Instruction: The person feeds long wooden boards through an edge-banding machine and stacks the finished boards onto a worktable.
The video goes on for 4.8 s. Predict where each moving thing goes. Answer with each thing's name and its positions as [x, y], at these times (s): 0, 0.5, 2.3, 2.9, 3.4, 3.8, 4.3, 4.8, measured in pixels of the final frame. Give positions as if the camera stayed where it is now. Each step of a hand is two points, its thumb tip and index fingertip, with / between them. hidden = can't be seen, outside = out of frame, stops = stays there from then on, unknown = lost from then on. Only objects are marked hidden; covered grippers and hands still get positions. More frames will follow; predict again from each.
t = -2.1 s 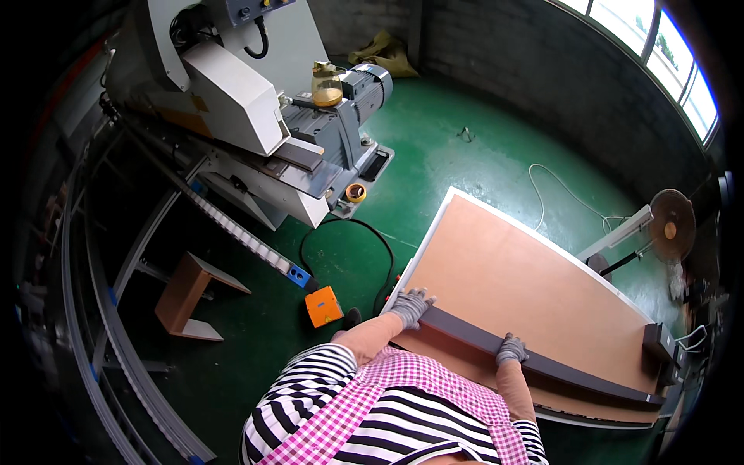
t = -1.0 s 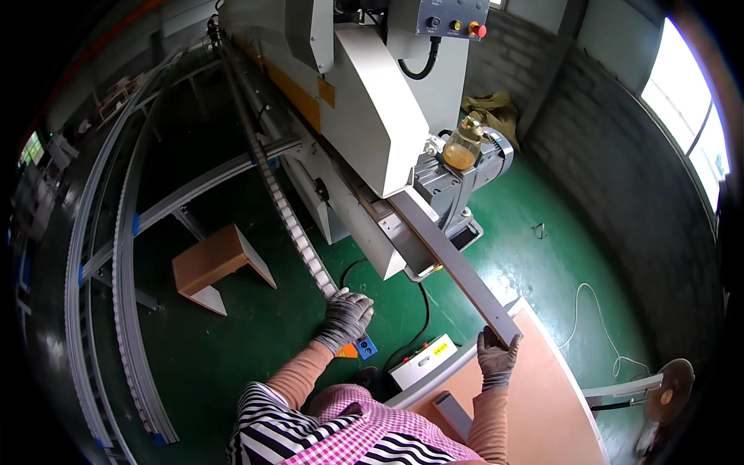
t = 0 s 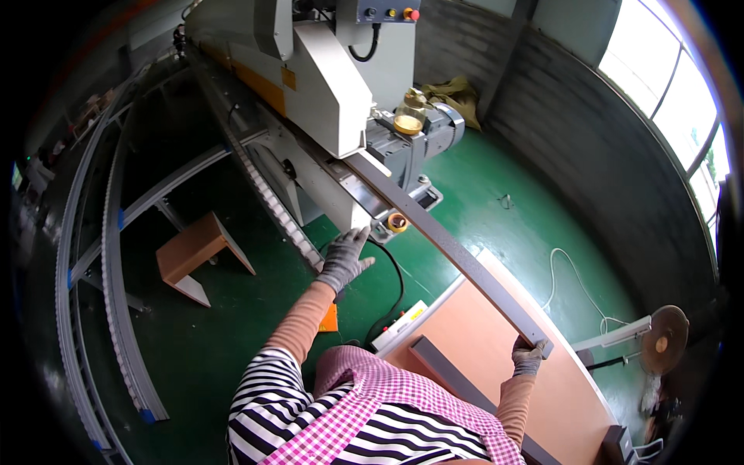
long dark gray board with small pink end mark: [453, 251] [465, 255] [559, 355] [564, 363] [568, 375] [573, 428] [538, 447] [552, 454]
left hand: [371, 260]/[365, 229] [420, 248]/[434, 215] [424, 264]/[436, 241] [424, 263]/[449, 238] [410, 251]/[422, 231] [435, 348]/[453, 323] [379, 307]/[388, 291] [410, 361]/[430, 344]
right hand: [548, 338]/[537, 332] [572, 379]/[565, 372] [515, 326]/[506, 321] [518, 322]/[507, 316] [547, 377]/[538, 372] [540, 423]/[536, 414] [525, 443]/[523, 434] [529, 444]/[520, 442]

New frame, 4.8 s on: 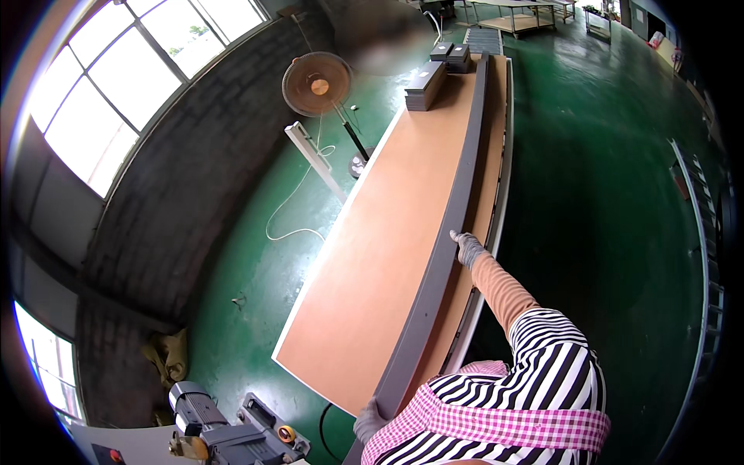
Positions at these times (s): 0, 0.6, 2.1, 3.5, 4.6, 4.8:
long dark gray board with small pink end mark: [441, 263] [445, 251] [430, 300] [416, 320] stops
left hand: [394, 416]/[372, 400] [414, 362]/[382, 342] [410, 378]/[392, 371] [387, 417]/[382, 417] [370, 440]/[364, 441] [338, 454]/[330, 455]
right hand: [450, 228]/[451, 235] [447, 259]/[449, 248] [452, 258]/[435, 260] [430, 342]/[404, 331] [416, 379]/[387, 365] [416, 377]/[387, 362]

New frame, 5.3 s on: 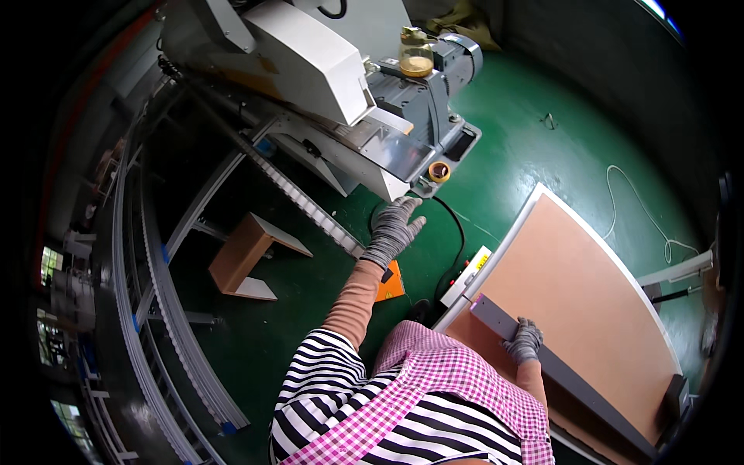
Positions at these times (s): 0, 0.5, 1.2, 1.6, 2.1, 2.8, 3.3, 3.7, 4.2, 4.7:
long dark gray board with small pink end mark: [557, 370] [558, 369] [553, 383] [486, 368] [432, 370] [378, 415] outside [569, 460] [516, 400] [524, 394]
left hand: [421, 219]/[416, 200] [435, 230]/[431, 206] [470, 299]/[470, 295] [321, 228]/[328, 227] [462, 370]/[472, 353] [317, 301]/[330, 292] [300, 264]/[310, 257] [377, 291]/[384, 294] [454, 354]/[458, 356] [454, 354]/[453, 362]
right hand: [501, 345]/[521, 319] [501, 343]/[520, 320] [493, 349]/[513, 316] [555, 417]/[574, 388] [456, 395]/[483, 360] [436, 388]/[441, 375] [425, 389]/[428, 368] [487, 408]/[494, 390] [541, 415]/[544, 405] [555, 364]/[569, 351]

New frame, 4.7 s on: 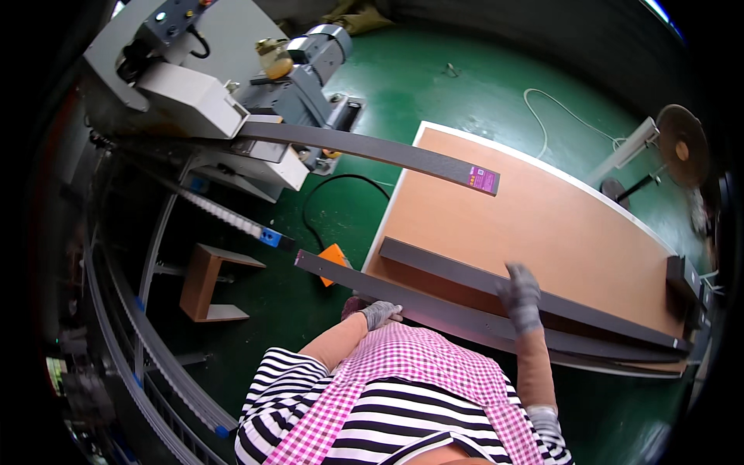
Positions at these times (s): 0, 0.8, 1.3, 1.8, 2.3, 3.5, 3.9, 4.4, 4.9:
long dark gray board with small pink end mark: [471, 322] [557, 339] stops
long dark gray board with purple and white labels: [372, 148] [395, 152] [413, 161] [480, 185] [518, 202] [529, 207] [522, 223] [544, 268] [555, 302]
left hand: [400, 306]/[402, 315] [372, 198]/[362, 172] [359, 167]/[360, 130] [385, 171]/[384, 148] [337, 159]/[345, 126] [404, 181]/[419, 147] [320, 162]/[326, 131] [416, 244]/[427, 209] [350, 246]/[362, 217]
right hand: [498, 283]/[508, 264] [505, 206]/[512, 176] [559, 232]/[568, 204] [443, 195]/[450, 164] [481, 204]/[494, 180] [509, 184]/[494, 181] [547, 222]/[532, 216] [577, 274]/[573, 262] [582, 303]/[579, 293]

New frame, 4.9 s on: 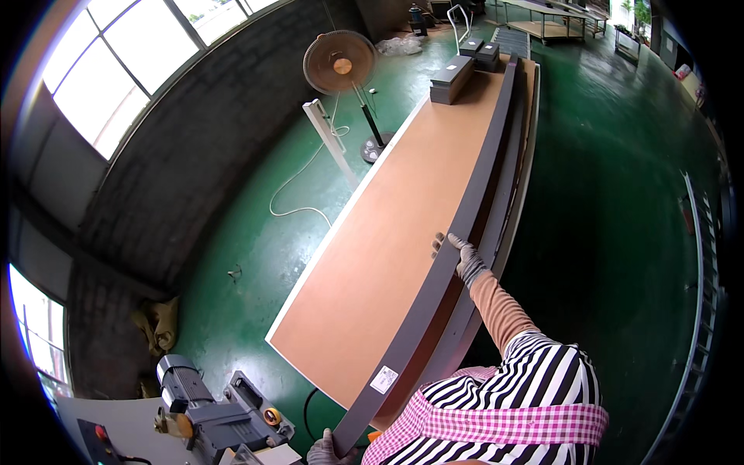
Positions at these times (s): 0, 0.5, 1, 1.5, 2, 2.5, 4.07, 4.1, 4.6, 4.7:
long dark gray board with small pink end mark: [462, 320] [462, 320] [462, 320] [462, 320] [462, 320] [462, 320] [411, 406] [410, 404] outside outside
long dark gray board with purple and white labels: [443, 267] [462, 259] [431, 302] [414, 330] [418, 325] [418, 328] [376, 404] stops
left hand: [352, 446]/[329, 431] [408, 389]/[379, 371] [400, 391]/[374, 376] [394, 377]/[379, 371] [388, 360]/[386, 357] [403, 377]/[372, 366] [373, 449]/[362, 458] [370, 448]/[359, 455] outside outside
right hand: [450, 232]/[442, 234] [460, 235]/[464, 233] [446, 288]/[429, 270] [440, 269]/[435, 271] [450, 253]/[440, 252] [444, 252]/[438, 252] [452, 324]/[453, 317] [453, 319]/[455, 314] [449, 326]/[452, 321] [447, 330]/[451, 324]

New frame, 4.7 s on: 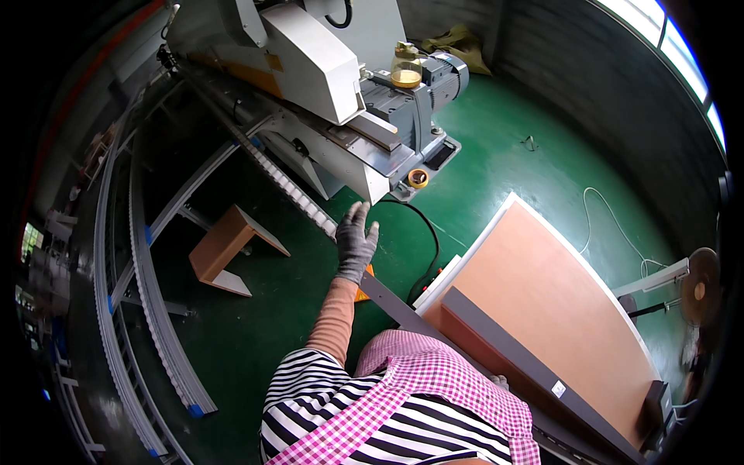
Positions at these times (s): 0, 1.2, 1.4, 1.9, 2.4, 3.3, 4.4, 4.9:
long plain dark gray board: [374, 130] [418, 157] [437, 173] [460, 189] [483, 205] [498, 215] [558, 271] [581, 307]
left hand: [373, 223]/[366, 204] [360, 215]/[347, 199] [359, 215]/[347, 201] [357, 215]/[348, 203] [358, 216]/[349, 204] [353, 217]/[344, 205] [350, 219]/[347, 191] [423, 198]/[444, 159]
right hand: [491, 377]/[492, 380] [475, 220]/[491, 181] [472, 221]/[486, 185] [519, 257]/[531, 228] [559, 298]/[572, 272] [504, 246]/[515, 221] [504, 253]/[512, 239] [540, 293]/[549, 272]

